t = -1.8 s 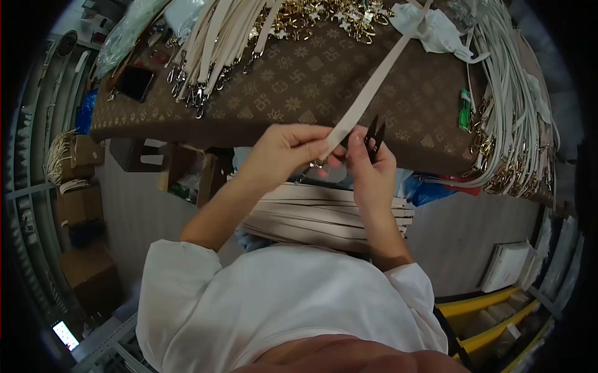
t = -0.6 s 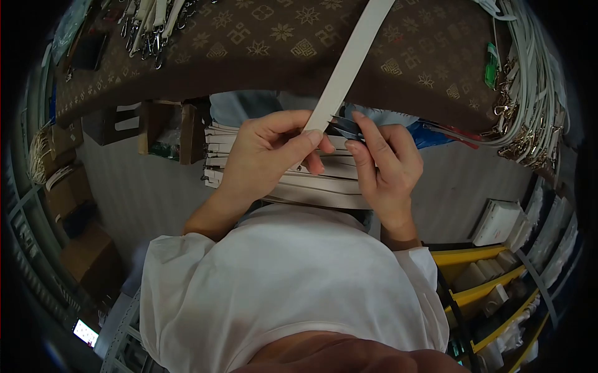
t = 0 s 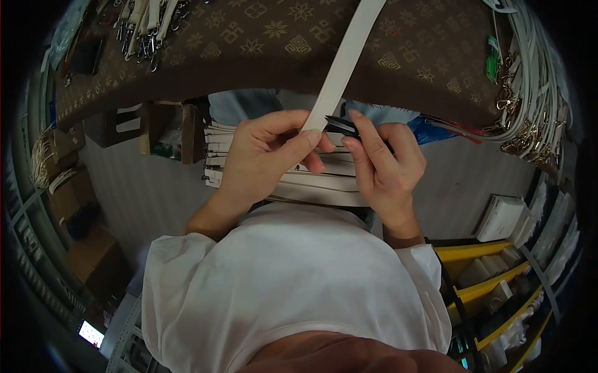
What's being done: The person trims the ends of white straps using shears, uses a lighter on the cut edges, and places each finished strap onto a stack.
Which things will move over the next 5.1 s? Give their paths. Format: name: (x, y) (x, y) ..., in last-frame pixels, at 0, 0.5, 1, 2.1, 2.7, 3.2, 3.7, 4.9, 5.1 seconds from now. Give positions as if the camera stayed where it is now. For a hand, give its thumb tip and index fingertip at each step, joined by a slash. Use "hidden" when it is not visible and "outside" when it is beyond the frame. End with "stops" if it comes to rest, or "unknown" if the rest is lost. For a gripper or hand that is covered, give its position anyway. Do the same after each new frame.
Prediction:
black thread snips: (347, 128) (347, 128) (347, 127) (345, 131) (366, 100) (362, 97) (339, 131) (326, 133) (327, 130)
white strap with metal clasp: (348, 58) (347, 59) (346, 58) (346, 61) (354, 65) (326, 67) (337, 60) (343, 63) (343, 61)
left hand: (315, 135)/(326, 123) (312, 135)/(326, 123) (312, 132)/(326, 119) (313, 132)/(325, 123) (309, 150)/(319, 144) (291, 140)/(309, 127) (289, 144)/(316, 129) (295, 145)/(321, 126) (295, 140)/(322, 126)
right hand: (346, 142)/(357, 115) (347, 142)/(357, 116) (348, 142)/(360, 114) (344, 143)/(357, 119) (337, 97)/(330, 108) (333, 92)/(335, 95) (340, 145)/(353, 117) (328, 149)/(336, 123) (331, 143)/(338, 121)

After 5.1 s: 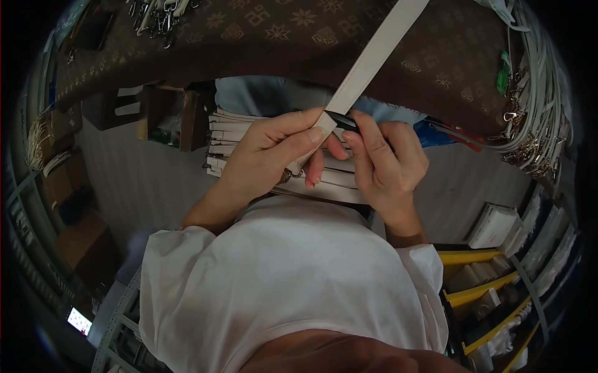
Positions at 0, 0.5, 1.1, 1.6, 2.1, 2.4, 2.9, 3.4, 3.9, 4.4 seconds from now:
black thread snips: (347, 123) (376, 102) (505, 112) (422, 207) (406, 156) (415, 108) (395, 61) (368, 97) (321, 126) (322, 124)
white strap with metal clasp: (377, 56) (380, 59) (365, 127) (306, 188) (303, 197) (303, 197) hidden hidden hidden hidden
white strap with metal clasp: hidden hidden hidden hidden hidden outside (354, 40) (296, 46) (293, 54) (292, 57)
left hand: (316, 130)/(341, 119) (319, 137)/(342, 136) (233, 174)/(240, 178) (223, 164)/(221, 155) outside (323, 25)/(333, 27) (309, 147)/(322, 143) (294, 135)/(310, 119) (289, 137)/(302, 115) (285, 143)/(298, 119)
right hand: (349, 137)/(359, 115) (332, 104)/(336, 107) (486, 92)/(480, 96) (413, 202)/(410, 215) (382, 140)/(384, 147) (383, 93)/(371, 87) (343, 64)/(350, 80) (346, 98)/(351, 75) (329, 139)/(330, 109) (328, 139)/(332, 108)

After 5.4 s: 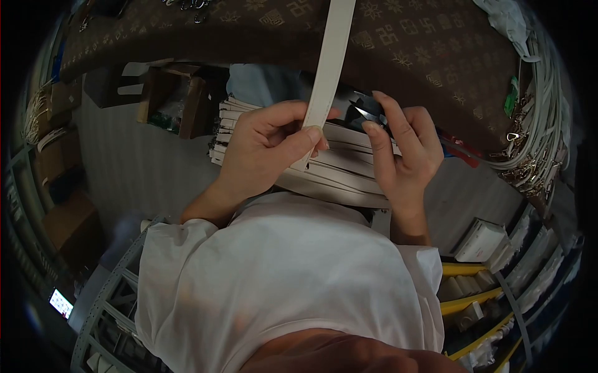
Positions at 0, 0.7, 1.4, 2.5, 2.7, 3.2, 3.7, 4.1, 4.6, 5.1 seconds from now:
black thread snips: (370, 110) (347, 114) (350, 106) (348, 137) (345, 138) (351, 131) (342, 135) (344, 134) (349, 127) (346, 126)
white strap with metal clasp: (332, 56) (332, 55) (342, 56) (371, 75) stops
left hand: (316, 136)/(331, 114) (313, 133)/(325, 111) (318, 143)/(337, 140) stops
right hand: (359, 129)/(374, 100) (352, 128)/(361, 101) (334, 115)/(320, 96) (349, 154)/(359, 123) (346, 154)/(355, 125) (349, 150)/(361, 120) (344, 150)/(353, 121) (346, 148)/(356, 121) (349, 145)/(361, 117) (347, 142)/(359, 114)

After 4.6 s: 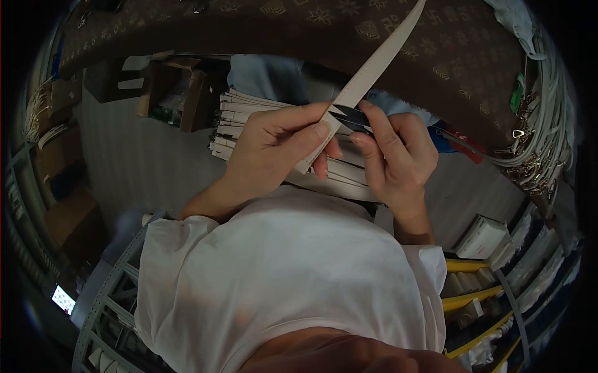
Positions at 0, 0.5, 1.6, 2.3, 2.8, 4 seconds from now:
black thread snips: (353, 118) (350, 117) (503, 20) (431, 211) (432, 156) (409, 75)
white strap with metal clasp: (377, 63) (375, 61) (363, 65) (320, 184) (304, 187) hidden
left hand: (321, 128)/(342, 111) (313, 127)/(337, 106) (252, 164)/(263, 164) (223, 160)/(223, 153) outside (332, 117)/(337, 114)
right hand: (353, 138)/(366, 108) (351, 135)/(364, 105) outside (422, 205)/(412, 210) (416, 139)/(412, 141) (359, 76)/(360, 77)

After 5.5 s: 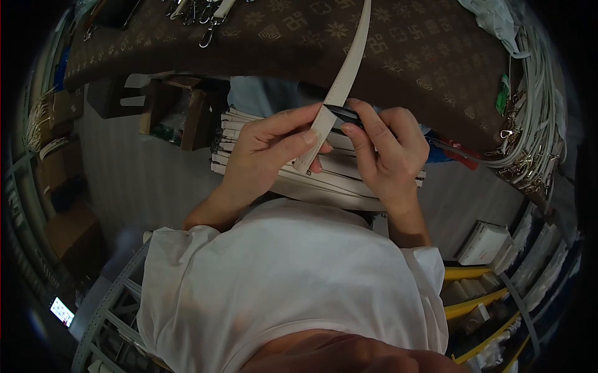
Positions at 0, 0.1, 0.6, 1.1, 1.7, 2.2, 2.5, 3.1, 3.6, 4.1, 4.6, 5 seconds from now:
black thread snips: (348, 116) (356, 114) (355, 108) (365, 119) (342, 139) (346, 137) (347, 132) (347, 133) (351, 130) (380, 72) (528, 162) (416, 219)
white strap with metal clasp: (355, 56) (358, 55) (355, 60) (338, 71) (341, 77) (342, 79) (343, 76) (343, 78) (344, 78) (347, 78) (362, 148) (309, 197)
left hand: (309, 137)/(326, 106) (313, 138)/(328, 107) (316, 155)/(324, 127) (309, 151)/(322, 138) (310, 154)/(321, 139) (313, 155)/(323, 136) (309, 153)/(321, 129) (311, 152)/(324, 129) (312, 152)/(324, 131) (299, 175)/(308, 165) (213, 169)/(216, 161) (223, 171)/(225, 164)
right hand: (346, 127)/(358, 107) (343, 126)/(359, 105) (338, 110)/(339, 121) (360, 127)/(365, 102) (344, 154)/(351, 128) (346, 150)/(355, 127) (349, 147)/(356, 122) (349, 148)/(356, 122) (352, 143)/(359, 123) (339, 76)/(338, 81) (520, 144)/(509, 130) (413, 214)/(405, 223)

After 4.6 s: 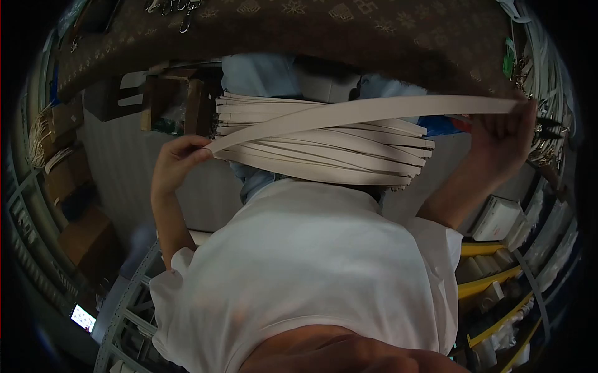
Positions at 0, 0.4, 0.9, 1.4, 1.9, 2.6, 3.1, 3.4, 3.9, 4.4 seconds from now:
black thread snips: (543, 128) (427, 193) (397, 129) (369, 47) (365, 28) (329, 79) (330, 80) (331, 81) (358, 72) (348, 51)
white strap with metal clasp: (355, 111) (311, 174) (305, 178) hidden hidden hidden hidden hidden hidden hidden
white strap with metal clasp: hidden hidden hidden outside (340, 2) (323, 16) (322, 19) (325, 20) (333, 21) (322, 23)
left hand: (209, 154)/(212, 146) (220, 155)/(221, 147) outside (316, 80)/(333, 87) (301, 108)/(317, 87) (291, 108)/(301, 68) (289, 107)/(303, 71) (292, 107)/(306, 71) (301, 109)/(317, 81) (299, 114)/(330, 114)
right hand: (532, 108)/(520, 92) (424, 187)/(415, 197) (386, 117)/(387, 124) (325, 64)/(321, 64) (320, 34)/(315, 42) (337, 94)/(340, 65) (337, 93)/(340, 62) (339, 94)/(343, 66) (323, 78)/(333, 62) (321, 54)/(308, 72)

